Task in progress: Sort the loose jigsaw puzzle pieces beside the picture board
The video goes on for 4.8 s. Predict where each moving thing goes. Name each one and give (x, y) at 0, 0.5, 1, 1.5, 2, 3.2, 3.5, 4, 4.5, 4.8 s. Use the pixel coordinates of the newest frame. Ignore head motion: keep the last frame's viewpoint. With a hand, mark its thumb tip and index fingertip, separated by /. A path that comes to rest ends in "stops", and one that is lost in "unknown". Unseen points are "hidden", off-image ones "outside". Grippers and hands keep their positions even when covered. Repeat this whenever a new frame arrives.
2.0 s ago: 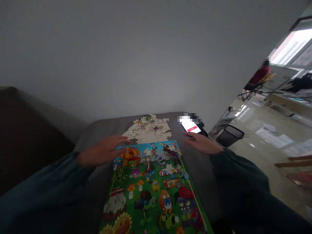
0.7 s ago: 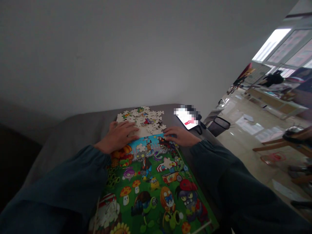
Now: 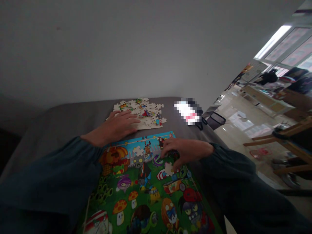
single face-down jigsaw piece: (169, 168) (163, 123) hidden hidden hidden hidden hidden hidden hidden hidden
single face-down jigsaw piece: (138, 151) (143, 147) hidden hidden hidden hidden hidden hidden hidden hidden
left hand: (137, 130)/(140, 125) (140, 149)/(139, 144) (136, 131)/(135, 117) (125, 111)/(124, 104) (131, 108)/(130, 99) (127, 110)/(127, 112) (126, 110)/(125, 113) (124, 108)/(125, 110) (136, 126)/(134, 113) (129, 121)/(135, 112)
right hand: (173, 173)/(163, 161) (161, 131)/(159, 119) (143, 134)/(142, 111) (149, 112)/(146, 108) (147, 110)/(145, 106) (141, 110)/(139, 107) (153, 112)/(151, 110) (145, 116)/(144, 115) (141, 124)/(141, 111) (145, 118)/(141, 110)

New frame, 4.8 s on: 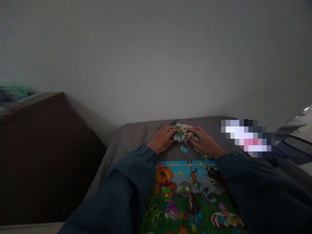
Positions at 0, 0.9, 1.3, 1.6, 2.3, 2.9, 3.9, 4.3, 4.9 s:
pile of loose jigsaw pieces: (183, 134) (193, 137) (180, 134) (182, 132) (186, 134) (183, 132) (182, 131) (182, 132) (184, 133)
left hand: (173, 138)/(178, 130) (182, 141)/(181, 130) (179, 143)/(176, 128) (178, 140)/(174, 132) (178, 140)/(178, 128) (175, 138)/(176, 129) (174, 137)/(175, 130) (176, 140)/(175, 131) (176, 137)/(176, 127)
right hand: (189, 138)/(185, 129) (193, 138)/(189, 127) (187, 138)/(185, 125) (183, 142)/(184, 126) (187, 140)/(183, 133) (187, 138)/(184, 129) (186, 136)/(187, 126) (186, 138)/(184, 130) (189, 137)/(185, 131)

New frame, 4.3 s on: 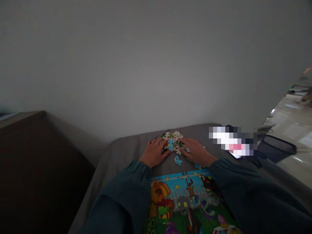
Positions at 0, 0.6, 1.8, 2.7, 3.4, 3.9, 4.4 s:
pile of loose jigsaw pieces: (174, 142) (177, 143) (172, 141) (174, 141) (170, 153) (174, 141) (175, 143)

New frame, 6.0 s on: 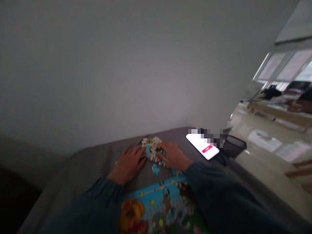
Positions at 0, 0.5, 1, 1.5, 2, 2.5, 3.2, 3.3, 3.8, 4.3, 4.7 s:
pile of loose jigsaw pieces: (152, 150) (150, 139) (154, 141) (146, 144) (149, 148) (149, 143) (146, 144) (146, 144) (141, 147) (145, 148) (150, 145)
left hand: (142, 147)/(143, 140) (141, 146)/(143, 137) (142, 144)/(145, 135) (147, 158)/(146, 140) (145, 168)/(143, 140) (143, 148)/(142, 132) (139, 142)/(142, 136) (137, 140)/(140, 133) (142, 148)/(139, 132) (142, 165)/(141, 138) (139, 144)/(141, 134)
right hand: (155, 143)/(153, 137) (156, 143)/(154, 135) (154, 144)/(156, 126) (153, 146)/(145, 142) (160, 160)/(163, 138) (158, 145)/(155, 134) (153, 142)/(149, 134) (151, 137)/(148, 130) (146, 138)/(141, 135) (141, 151)/(142, 131) (151, 137)/(150, 129)

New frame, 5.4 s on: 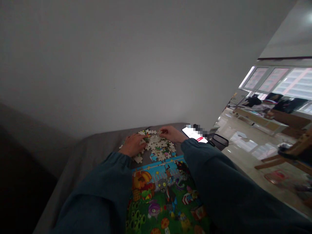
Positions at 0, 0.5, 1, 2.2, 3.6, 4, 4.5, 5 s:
pile of loose jigsaw pieces: (155, 145) (154, 145) (156, 145) (149, 144) (149, 145) (149, 145) (151, 146) (148, 146)
left hand: (148, 144)/(147, 137) (153, 150)/(150, 138) (146, 136)/(147, 133) (148, 141)/(149, 136) (148, 143)/(150, 129) (142, 155)/(145, 134) (144, 140)/(149, 133) (141, 156)/(146, 143)
right hand: (159, 135)/(158, 134) (154, 143)/(153, 131) (160, 132)/(158, 131) (152, 140)/(148, 135) (150, 141)/(146, 133) (161, 152)/(158, 136) (159, 140)/(155, 137) (156, 152)/(151, 142)

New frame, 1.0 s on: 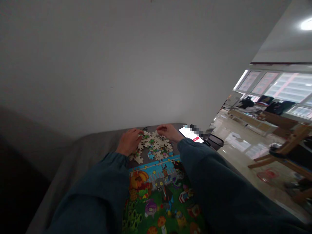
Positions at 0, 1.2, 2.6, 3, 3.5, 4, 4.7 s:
pile of loose jigsaw pieces: (154, 145) (147, 144) (147, 145) (146, 146) (149, 146) (146, 146) (145, 146)
left hand: (143, 136)/(144, 134) (145, 141)/(146, 136) (145, 144)/(147, 129) (140, 155)/(142, 134) (141, 140)/(146, 134) (138, 157)/(143, 143) (134, 159)/(141, 143)
right hand: (158, 133)/(155, 131) (149, 140)/(146, 136) (147, 142)/(143, 133) (158, 152)/(156, 136) (156, 141)/(152, 137) (153, 152)/(148, 142) (158, 155)/(150, 145)

